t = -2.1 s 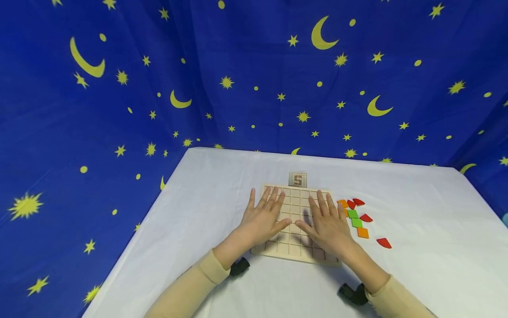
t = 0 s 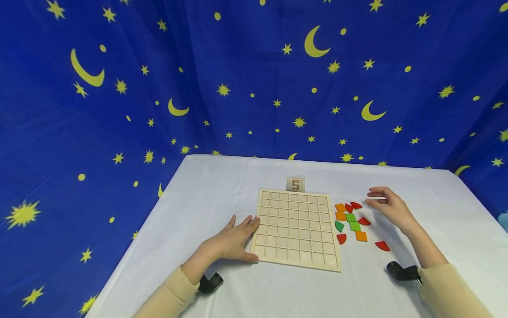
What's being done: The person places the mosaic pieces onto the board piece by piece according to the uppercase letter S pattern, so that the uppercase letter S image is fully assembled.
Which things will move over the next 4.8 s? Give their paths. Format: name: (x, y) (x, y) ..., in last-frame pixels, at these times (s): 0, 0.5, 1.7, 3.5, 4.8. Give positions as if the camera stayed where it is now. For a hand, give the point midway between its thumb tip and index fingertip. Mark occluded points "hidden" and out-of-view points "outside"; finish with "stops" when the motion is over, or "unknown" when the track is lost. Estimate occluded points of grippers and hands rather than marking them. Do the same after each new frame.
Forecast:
red quarter-circle tile: (356, 206) (356, 206) (356, 205) (344, 184) (312, 190)
right hand: (366, 195) (358, 202) (350, 205) (338, 182) (307, 188)

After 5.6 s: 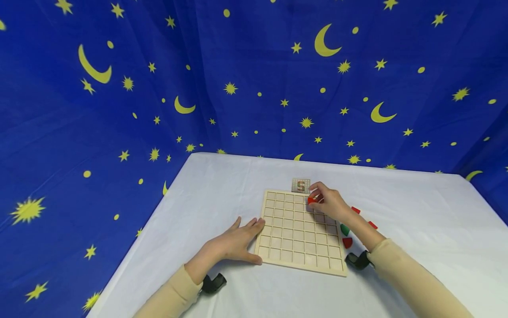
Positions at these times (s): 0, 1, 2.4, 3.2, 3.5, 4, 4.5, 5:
right hand: (307, 198) (304, 205) (338, 193) (347, 206) (346, 208) (345, 208) (346, 207) (347, 202)

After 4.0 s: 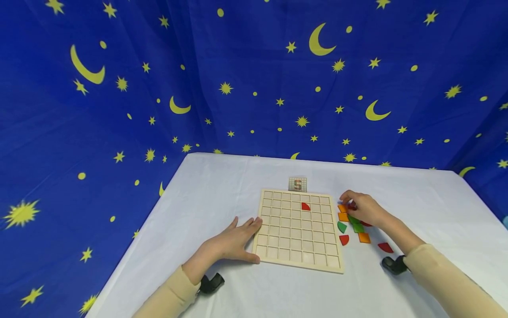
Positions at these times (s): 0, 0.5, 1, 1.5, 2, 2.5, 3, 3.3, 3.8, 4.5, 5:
orange square tile: (342, 208) (343, 208) (345, 202) (344, 200) (342, 197) (335, 194) (321, 191) (313, 191) (303, 193) (298, 196) (297, 202)
right hand: (341, 206) (342, 205) (343, 200) (344, 198) (341, 195) (334, 192) (320, 189) (312, 189) (302, 191) (296, 194) (296, 199)

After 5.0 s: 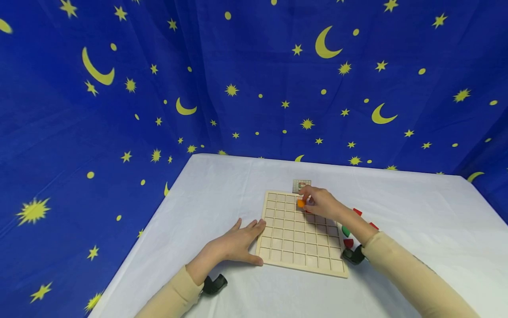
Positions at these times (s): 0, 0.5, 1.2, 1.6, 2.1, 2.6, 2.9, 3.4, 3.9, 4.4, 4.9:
right hand: (300, 202) (299, 205) (297, 206) (298, 204) (313, 190) (341, 192) (353, 197) (354, 209) (353, 211) (354, 212) (358, 203)

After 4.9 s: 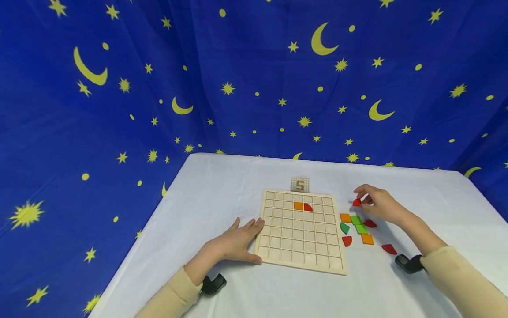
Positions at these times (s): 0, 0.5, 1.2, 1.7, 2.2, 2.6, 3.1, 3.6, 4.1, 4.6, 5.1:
red quarter-circle tile: (357, 202) (355, 193) (331, 190) (313, 190) (298, 193) (290, 197) (288, 204) stops
right hand: (356, 200) (355, 190) (331, 187) (312, 187) (296, 191) (289, 194) (287, 201) (287, 203) (287, 203) (295, 192) (329, 187)

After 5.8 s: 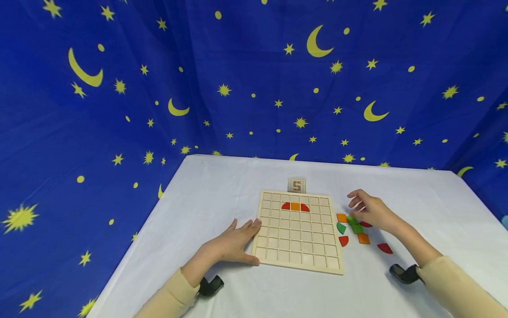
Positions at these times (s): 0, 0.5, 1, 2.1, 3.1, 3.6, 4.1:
light green square tile: (352, 220) (352, 219) (351, 216) (341, 200) (290, 202) (285, 207) (283, 212)
right hand: (347, 205) (347, 215) (347, 213) (338, 198) (288, 200) (282, 206) (281, 211)

